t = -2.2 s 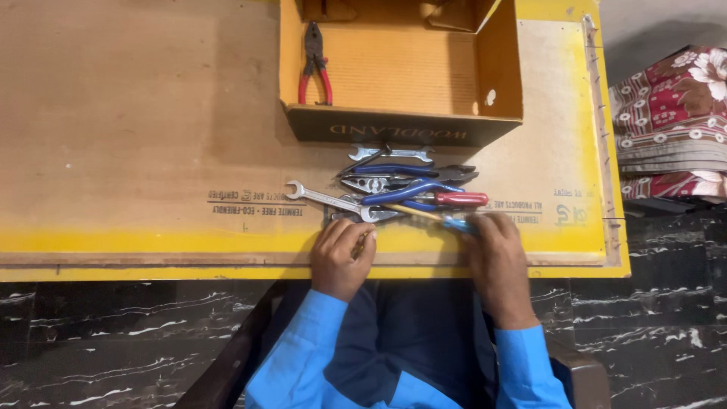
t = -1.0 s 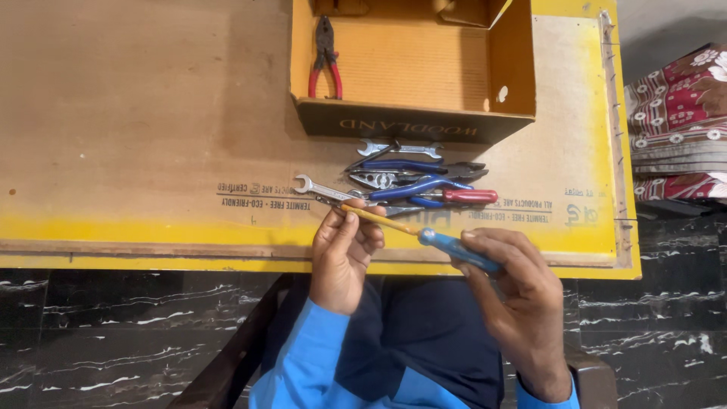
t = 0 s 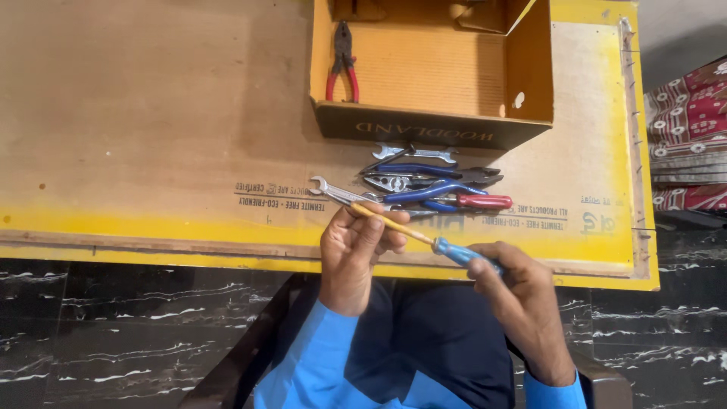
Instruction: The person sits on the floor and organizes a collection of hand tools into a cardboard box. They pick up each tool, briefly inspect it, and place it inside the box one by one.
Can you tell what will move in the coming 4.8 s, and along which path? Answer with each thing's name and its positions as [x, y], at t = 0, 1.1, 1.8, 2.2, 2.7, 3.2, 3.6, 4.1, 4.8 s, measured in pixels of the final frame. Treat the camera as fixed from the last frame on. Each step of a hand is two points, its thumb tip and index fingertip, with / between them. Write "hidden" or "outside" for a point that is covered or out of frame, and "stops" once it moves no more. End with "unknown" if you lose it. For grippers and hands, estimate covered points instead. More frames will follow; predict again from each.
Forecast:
blue-handled screwdriver with yellow shaft: [420, 237] [463, 173] [450, 18] [436, 31] [425, 10] [414, 11] [414, 8] outside outside
left hand: [377, 218]/[382, 210] [400, 172]/[406, 156] [404, 102]/[395, 109] [410, 100]/[395, 111] [393, 62]/[396, 30] [380, 61]/[382, 37] [377, 61]/[381, 38] [384, 64]/[376, 41] [388, 192]/[391, 186]
right hand: [474, 261]/[468, 259] [495, 212]/[493, 189] [489, 50]/[487, 33] [469, 42]/[461, 27] [457, 26]/[449, 9] [457, 26]/[457, 29] [459, 30]/[460, 30] [445, 47]/[450, 6] [482, 198]/[490, 170]

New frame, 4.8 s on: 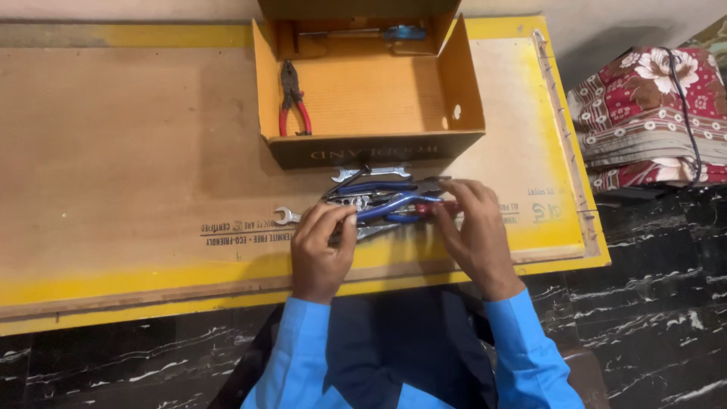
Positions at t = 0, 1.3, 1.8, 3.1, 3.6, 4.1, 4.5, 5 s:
red-handled screwdriver: [423, 209] [499, 206] [415, 242] [398, 262] [396, 261] [406, 261] [404, 254] [409, 149]
left hand: [353, 215]/[354, 209] [356, 233]/[361, 216] [362, 248]/[378, 234] [359, 256]/[373, 252] [350, 246]/[368, 242] [368, 247]/[375, 238] [371, 245]/[374, 230] [352, 174]/[346, 148]
right hand: [440, 208]/[442, 182] [547, 208]/[548, 200] [466, 247]/[463, 240] [440, 271]/[435, 258] [448, 277]/[446, 266] [434, 277]/[430, 259] [423, 268]/[418, 251] [430, 162]/[423, 150]

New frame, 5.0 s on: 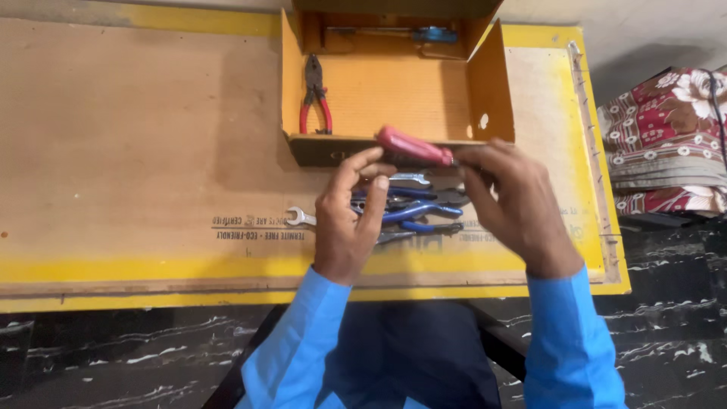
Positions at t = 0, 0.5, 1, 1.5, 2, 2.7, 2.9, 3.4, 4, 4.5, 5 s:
red-handled screwdriver: [444, 157] [397, 55] [381, 48] [384, 47] [385, 47] [387, 40] stops
blue-handled pliers with dark head: [420, 200] [420, 200] [420, 200] [420, 200] [420, 200] [420, 200] [420, 200] [420, 200] [418, 196] [419, 194] [454, 194]
large silver open-ended wrench: [312, 219] [312, 219] [312, 219] [312, 219] [312, 219] [312, 219] [312, 219] [312, 219] [332, 218] stops
left hand: [383, 179]/[379, 151] [394, 132]/[387, 136] [396, 135]/[388, 137] [394, 133]/[387, 136] [394, 133]/[387, 140] [401, 130]/[390, 131] [401, 131]/[392, 129] [384, 151]/[390, 130] [393, 231]/[395, 221] [398, 237]/[395, 224] [397, 235]/[394, 228]
right hand: [466, 173]/[459, 159] [418, 59]/[413, 57] [394, 53]/[394, 46] [404, 54]/[396, 47] [415, 55]/[412, 53] [390, 107]/[394, 85] [399, 117]/[402, 107] [441, 161]/[439, 139] [435, 210]/[432, 178] [447, 205]/[434, 178] [474, 219]/[474, 184]

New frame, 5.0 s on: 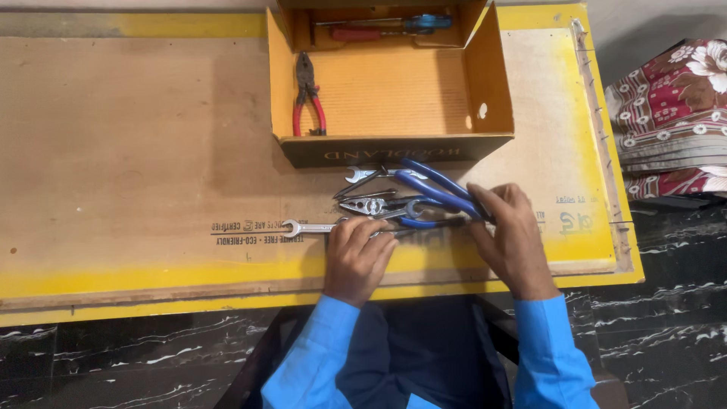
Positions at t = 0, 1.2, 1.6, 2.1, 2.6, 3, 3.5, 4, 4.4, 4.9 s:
blue-handled pliers with dark head: [452, 195] [395, 303] [389, 302] [373, 297] [391, 293] [381, 282] [382, 273] [389, 279] [386, 275] [384, 275]
left hand: [394, 241]/[390, 235] [408, 286]/[426, 273] [367, 251]/[420, 293] [332, 235]/[403, 231] [364, 248]/[399, 225] [354, 239]/[392, 225] [359, 236]/[376, 222] [357, 241]/[384, 227] stops
right hand: [473, 222]/[472, 186] [425, 283]/[401, 236] [418, 309]/[423, 272] [383, 342]/[378, 334] [418, 299]/[364, 335] [406, 295]/[363, 306] [411, 291]/[365, 315] [424, 287]/[358, 293] [416, 290]/[366, 295] [409, 294]/[370, 304]

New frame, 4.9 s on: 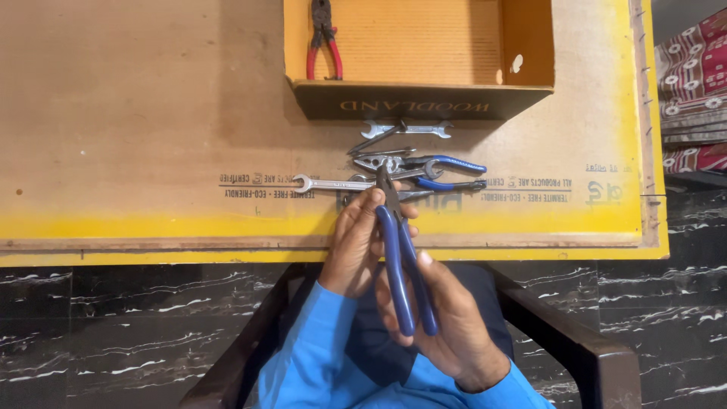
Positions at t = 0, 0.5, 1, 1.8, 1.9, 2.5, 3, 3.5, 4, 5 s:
blue-handled pliers with dark head: [396, 234] [396, 232] [404, 240] [426, 255] [439, 253] [410, 230] [407, 218] [405, 224] [406, 181] [358, 30]
left hand: [373, 194]/[396, 188] [369, 193]/[414, 184] [395, 209]/[424, 191] [442, 259]/[449, 216] [428, 269]/[444, 231] [351, 186]/[386, 186] [392, 190]/[393, 174] [370, 178]/[406, 158] [351, 153]/[398, 128] [361, 90]/[360, 71]
right hand: [424, 255]/[381, 263] [397, 272]/[379, 280] [422, 264]/[423, 277] [470, 229]/[469, 223] [487, 220]/[486, 210] [451, 256]/[442, 230] [425, 257]/[405, 252] [416, 263]/[413, 240] [416, 214]/[410, 179] [358, 40]/[363, 47]

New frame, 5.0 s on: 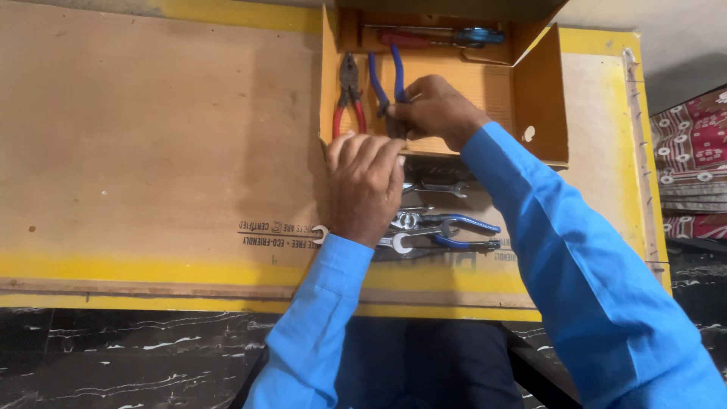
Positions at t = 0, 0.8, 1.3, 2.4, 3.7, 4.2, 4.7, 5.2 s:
blue-handled pliers with dark head: [391, 99] [382, 106] [382, 110] [391, 122] stops
large silver open-ended wrench: [382, 241] [382, 241] [382, 241] [382, 241] [379, 246] [430, 274] [448, 292] [446, 292]
left hand: [399, 159]/[399, 142] [399, 157]/[399, 141] [399, 158]/[400, 142] [364, 209]/[370, 190] [335, 246]/[336, 237] [408, 277]/[414, 285] [422, 295]/[435, 303] [416, 295]/[438, 294]
right hand: [390, 107]/[392, 111] [384, 126]/[397, 125] [381, 129]/[402, 114] [460, 123]/[464, 106] [427, 266]/[426, 256] [430, 278]/[424, 253] [440, 295]/[432, 274] [437, 307]/[430, 284]

